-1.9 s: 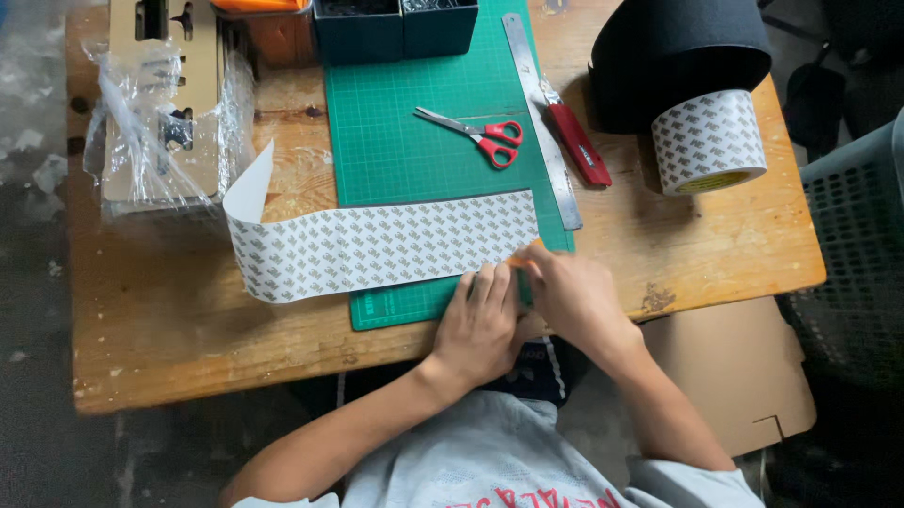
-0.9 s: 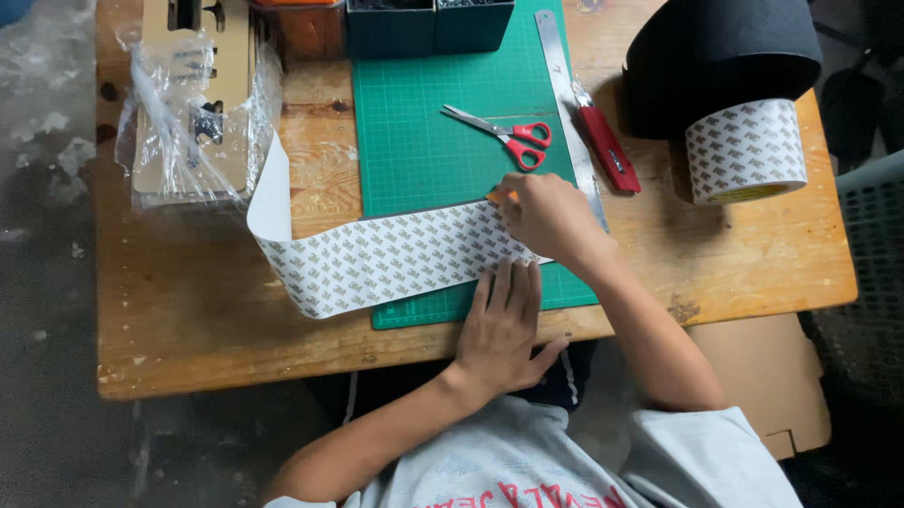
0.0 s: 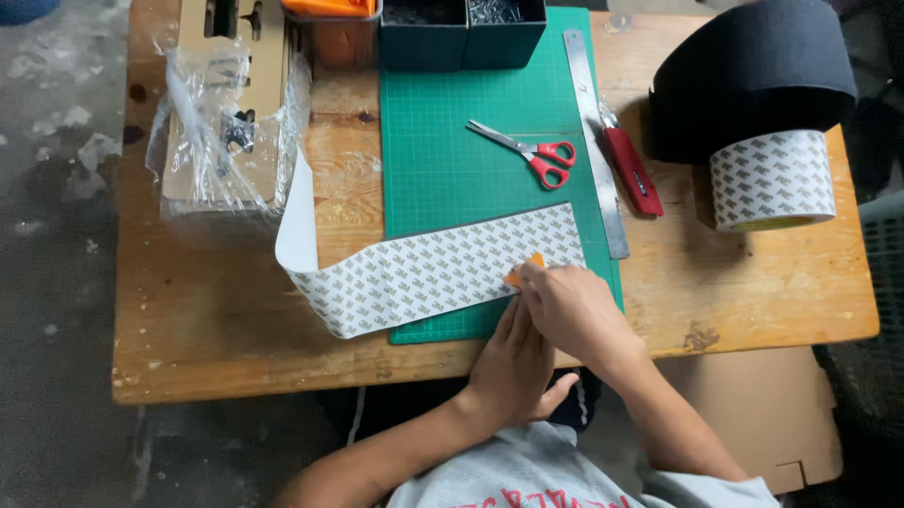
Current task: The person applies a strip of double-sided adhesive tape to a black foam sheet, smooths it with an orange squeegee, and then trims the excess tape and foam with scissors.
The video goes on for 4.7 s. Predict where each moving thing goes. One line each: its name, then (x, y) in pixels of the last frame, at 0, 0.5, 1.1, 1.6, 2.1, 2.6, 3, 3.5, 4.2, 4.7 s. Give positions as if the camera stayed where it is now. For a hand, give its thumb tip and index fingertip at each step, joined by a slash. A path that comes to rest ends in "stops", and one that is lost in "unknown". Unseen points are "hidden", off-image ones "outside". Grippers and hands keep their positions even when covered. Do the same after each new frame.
orange plastic squeegee: (524, 272) (495, 228) (504, 285) (468, 237) (438, 181) (464, 183) stops
red-handled scissors: (527, 151) (527, 151) (527, 151) (527, 151) (527, 151) (527, 151) (527, 151) (532, 146) (698, 147) (694, 156)
black foam sheet with tape backing: (473, 262) (467, 266) (479, 265) (464, 263) (476, 296) (506, 312) (513, 331) (552, 331) (576, 238) (562, 190)
left hand: (576, 378)/(558, 301) (581, 375)/(555, 313) (544, 378)/(525, 311) (548, 380)/(520, 314) (550, 383)/(544, 334) (516, 387)/(511, 313) (524, 373)/(551, 331) (543, 338)/(552, 327) (561, 188)/(563, 210) (571, 236)/(566, 245)
right hand: (532, 285)/(534, 291) (501, 250)/(496, 241) (508, 302)/(503, 300) (472, 255)/(469, 251) (441, 201)/(433, 193) (560, 267)/(561, 245) (581, 291)/(618, 307) (557, 169)/(575, 163) (675, 188)/(665, 180) (636, 188)/(645, 167)

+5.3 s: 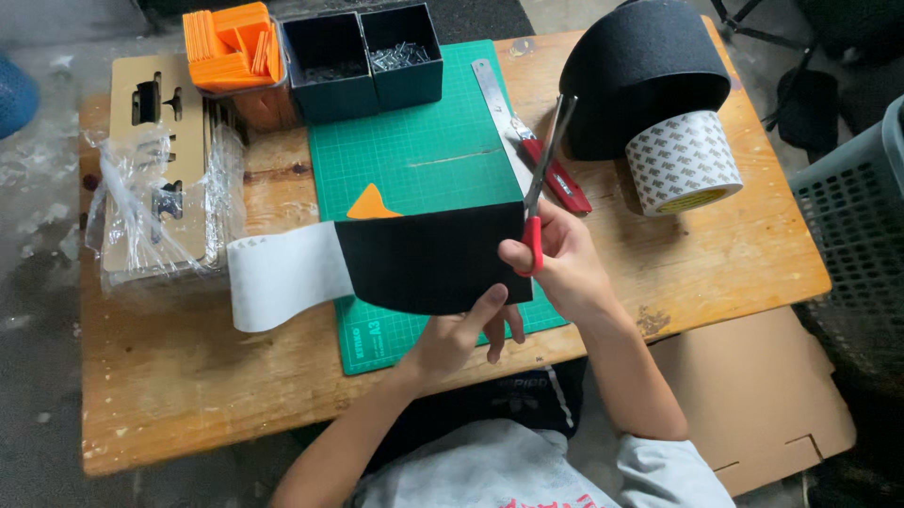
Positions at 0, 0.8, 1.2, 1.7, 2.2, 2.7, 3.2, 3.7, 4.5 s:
red-handled scissors: (534, 202) (525, 351) (527, 347) (527, 343) (522, 341) (524, 333) (524, 327) (527, 322) (533, 317)
black foam sheet with tape backing: (435, 260) (428, 271) (428, 271) (429, 272) (426, 273) (429, 278) (431, 283) (435, 287) (441, 297)
left hand: (508, 284)/(528, 323) (479, 295)/(495, 340) (481, 296)/(498, 336) (484, 299)/(494, 345) (482, 297)/(488, 344) (495, 298)/(496, 346) (498, 309)/(496, 352) (505, 311)/(497, 356) (515, 321)/(498, 373)
right hand: (497, 247)/(513, 228) (520, 403)/(512, 349) (525, 398)/(508, 350) (523, 396)/(511, 346) (515, 396)/(518, 356) (518, 386)/(523, 353) (515, 379)/(523, 350) (518, 369)/(526, 346) (524, 363)/(529, 340)

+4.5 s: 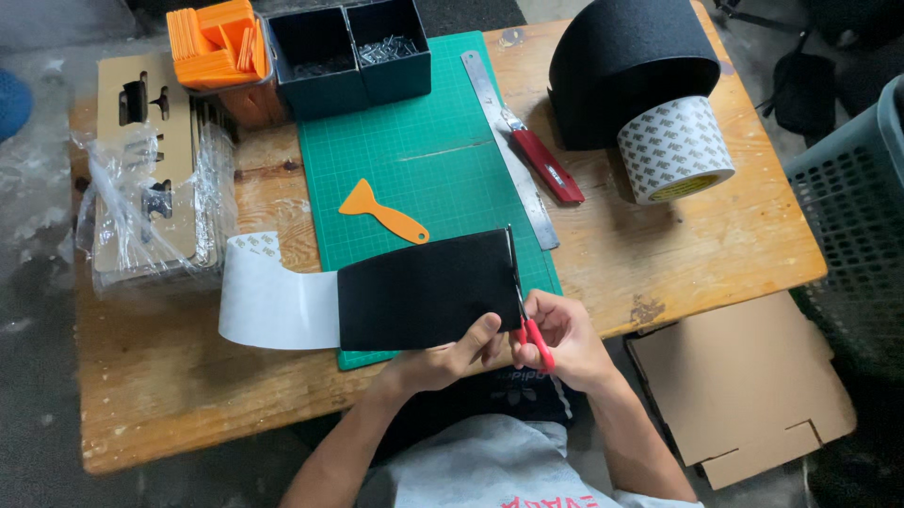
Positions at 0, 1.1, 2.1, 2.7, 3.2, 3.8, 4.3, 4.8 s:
red-handled scissors: (523, 310) (528, 295) (540, 270) (539, 247) (491, 218) (498, 185) (520, 202) (502, 353)
black foam sheet with tape backing: (428, 292) (432, 302) (436, 307) (496, 315) (408, 244) (375, 253) (368, 270) (363, 264)
left hand: (502, 315)/(486, 367) (511, 325)/(485, 374) (508, 339)/(487, 391) (440, 326)/(449, 417) (507, 354)/(426, 262) (428, 299)/(398, 241) (448, 280)/(440, 336) (438, 280)/(465, 314)
right hand: (513, 356)/(519, 333) (516, 334)/(522, 319) (531, 310)/(527, 298) (516, 298)/(517, 259) (426, 262)/(452, 235) (456, 227)/(480, 193) (470, 262)/(507, 199) (491, 409)/(513, 372)

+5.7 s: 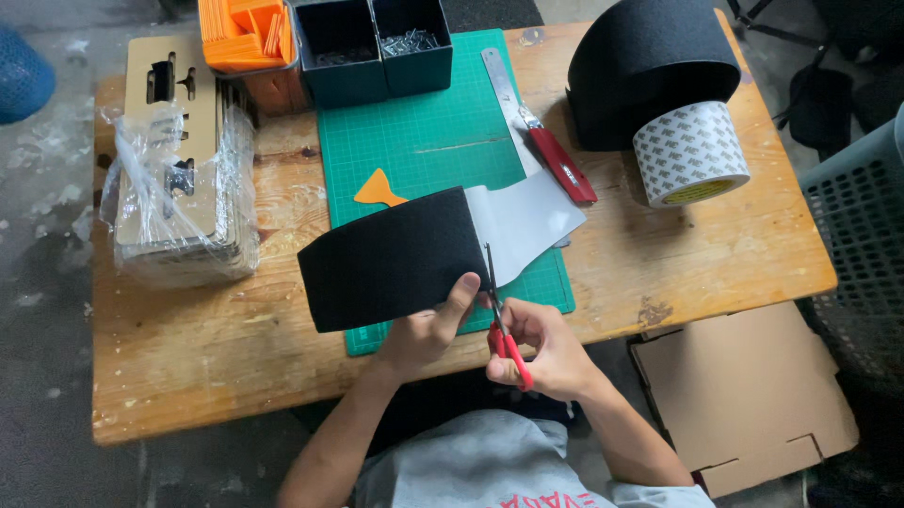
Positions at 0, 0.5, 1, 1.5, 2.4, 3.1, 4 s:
red-handled scissors: (500, 322) (497, 322) (497, 322) (499, 321) (495, 314) (491, 306) (495, 300)
black foam sheet with tape backing: (394, 260) (396, 262) (396, 262) (399, 263) (399, 271) stops
left hand: (473, 288)/(472, 317) (469, 299)/(470, 318) (462, 286)/(452, 342) (470, 288)/(460, 338) (467, 306)/(468, 294) (462, 322)/(462, 305) (480, 289)/(475, 312)
right hand: (482, 376)/(499, 347) (482, 374)/(495, 349) (482, 377)/(495, 351) (484, 373)/(495, 347) (482, 359)/(494, 334) (475, 353)/(490, 334) (465, 336)/(483, 328)

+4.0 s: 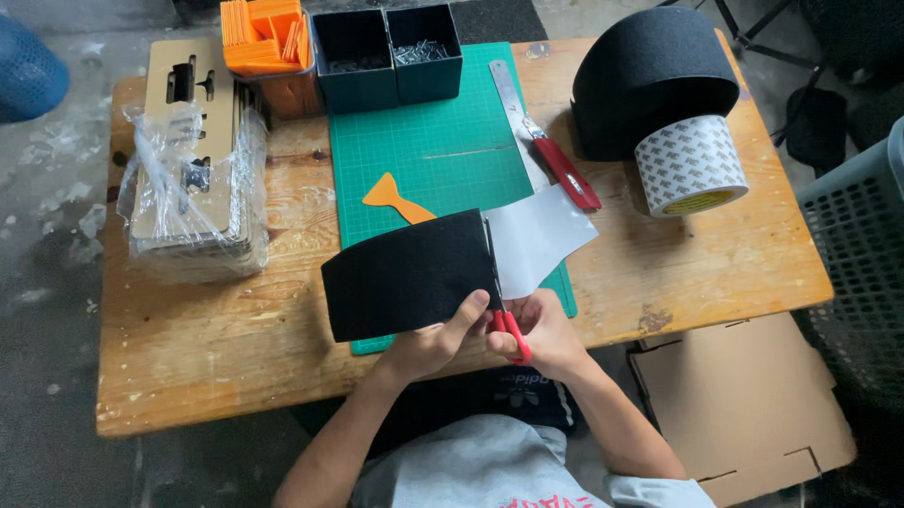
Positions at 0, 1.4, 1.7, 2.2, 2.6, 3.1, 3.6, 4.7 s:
red-handled scissors: (501, 301) (507, 292) (507, 290) (508, 285) (507, 279) (508, 222) (524, 230) (581, 157)
black foam sheet with tape backing: (410, 275) (414, 283) (414, 288) (413, 291) (414, 295) (398, 281) (456, 345) (483, 230)
left hand: (488, 288)/(482, 311) (496, 295)/(484, 329) (493, 306)/(486, 315) (498, 310)/(493, 296) (511, 327)/(491, 318) (481, 312)/(476, 327) (429, 275)/(427, 280) (520, 331)/(500, 365)
right hand: (472, 335)/(489, 329) (482, 332)/(502, 333) (491, 328)/(506, 326) (487, 322)/(512, 327) (489, 312)/(512, 321) (523, 232)/(487, 250) (497, 245)/(501, 254) (515, 151)/(555, 152)

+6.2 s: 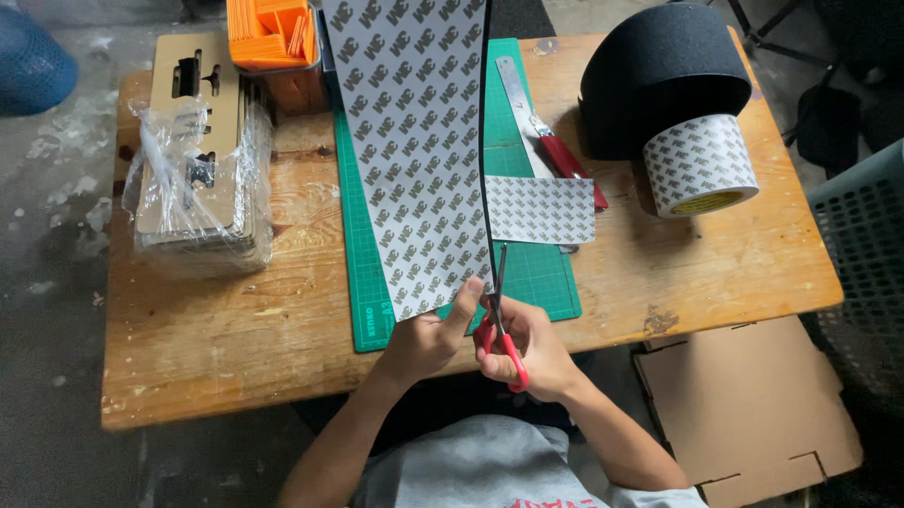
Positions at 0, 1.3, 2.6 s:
black foam sheet with tape backing: (421, 162) (419, 170) (423, 180)
left hand: (488, 281)/(485, 261) (481, 314)/(476, 264) (498, 292)/(473, 279)

